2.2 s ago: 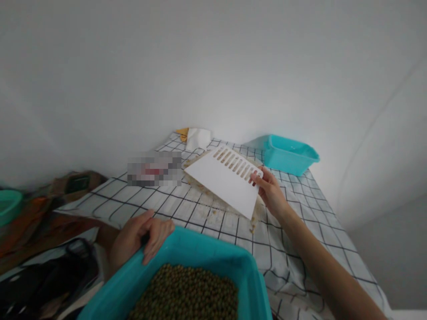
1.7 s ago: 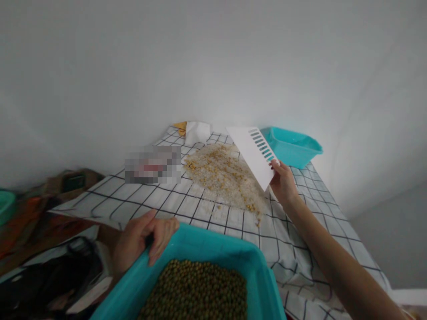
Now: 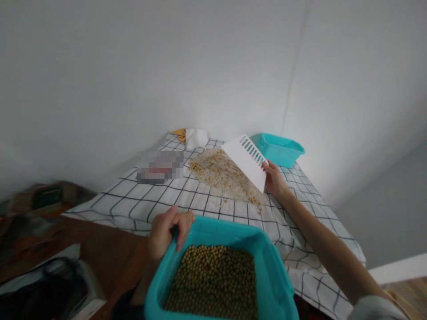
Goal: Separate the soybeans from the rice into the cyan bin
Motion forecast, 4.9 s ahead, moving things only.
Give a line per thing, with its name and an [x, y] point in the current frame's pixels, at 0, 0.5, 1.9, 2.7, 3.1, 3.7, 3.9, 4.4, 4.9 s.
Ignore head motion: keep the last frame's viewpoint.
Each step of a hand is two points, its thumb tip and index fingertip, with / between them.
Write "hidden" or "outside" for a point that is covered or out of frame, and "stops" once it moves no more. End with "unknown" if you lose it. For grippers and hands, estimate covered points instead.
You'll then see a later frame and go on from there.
white slotted plastic scraper: [246, 160] [249, 156] [245, 160] [262, 181] [259, 185] [258, 191] [257, 193] [258, 202] [258, 201]
cyan bin with soybeans: [219, 274] [219, 270] [246, 269] [248, 286] stops
left hand: [179, 205]/[179, 247] [175, 205]/[178, 245] [199, 207]/[202, 248] [204, 204]/[202, 246] [205, 206]/[203, 248] stops
right hand: [262, 162]/[263, 168] [264, 160]/[265, 165] [260, 164]/[261, 162] [278, 184]/[274, 180] [275, 185]/[275, 182] [275, 188]/[274, 184] [274, 190]/[274, 186] [276, 198]/[267, 190] [274, 191]/[269, 187]

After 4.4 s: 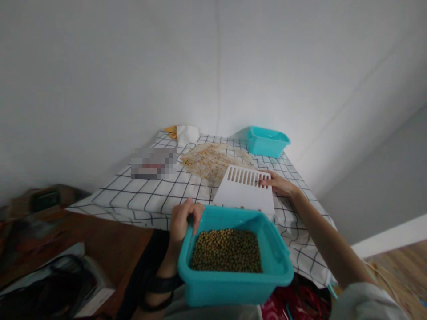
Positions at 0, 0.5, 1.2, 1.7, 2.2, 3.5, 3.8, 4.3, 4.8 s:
white slotted plastic scraper: [246, 190] [245, 189] [243, 185] [247, 188] [255, 162] [255, 171] stops
right hand: [261, 186]/[254, 179] [259, 179]/[256, 176] [256, 175]/[255, 176] [259, 178]/[256, 177] [268, 160]/[270, 164] [267, 160]/[261, 163] [268, 159]/[265, 159] [269, 158]/[266, 157] unknown

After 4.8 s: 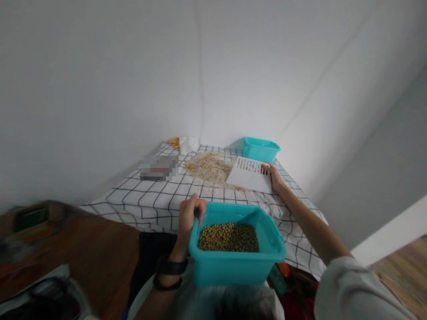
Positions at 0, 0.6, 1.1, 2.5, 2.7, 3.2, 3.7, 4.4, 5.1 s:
white slotted plastic scraper: [252, 175] [250, 178] [248, 176] [249, 177] [250, 178] [248, 183] [245, 186] [250, 178] [247, 182]

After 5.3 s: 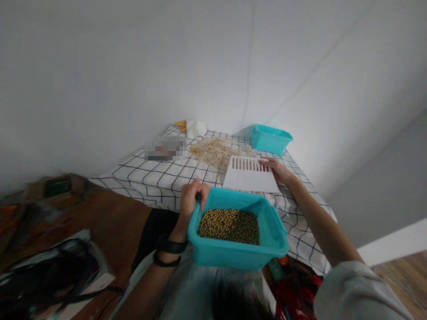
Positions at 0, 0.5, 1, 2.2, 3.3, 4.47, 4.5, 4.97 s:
white slotted plastic scraper: [250, 174] [245, 176] [246, 175] [256, 153] [236, 160] hidden hidden [250, 152]
cyan bin with soybeans: [236, 228] [236, 228] [236, 228] [234, 228] [219, 244] [230, 223] [230, 224] [228, 229]
left hand: [199, 177]/[201, 208] [199, 177]/[201, 208] [199, 177]/[201, 208] [197, 179]/[200, 210] [177, 188]/[176, 224] [193, 168]/[191, 196] [194, 168]/[191, 196] [197, 169]/[193, 196]
right hand: [260, 163]/[260, 164] [259, 166]/[258, 167] [262, 164]/[259, 164] [272, 151]/[271, 153] [252, 151]/[252, 158] unknown

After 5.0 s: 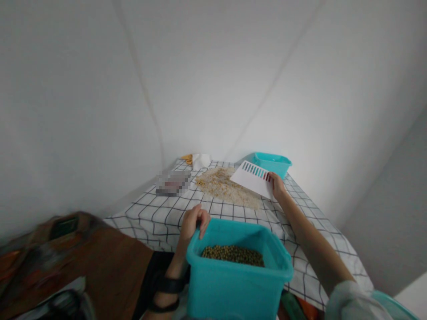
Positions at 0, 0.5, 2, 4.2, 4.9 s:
white slotted plastic scraper: [254, 179] [249, 182] hidden hidden [244, 192]

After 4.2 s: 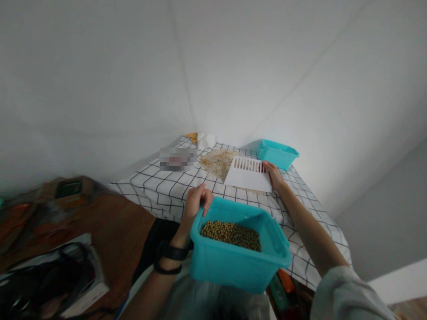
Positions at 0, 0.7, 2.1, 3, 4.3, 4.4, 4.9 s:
white slotted plastic scraper: hidden [246, 177] [250, 173] [247, 181] [237, 183] stops

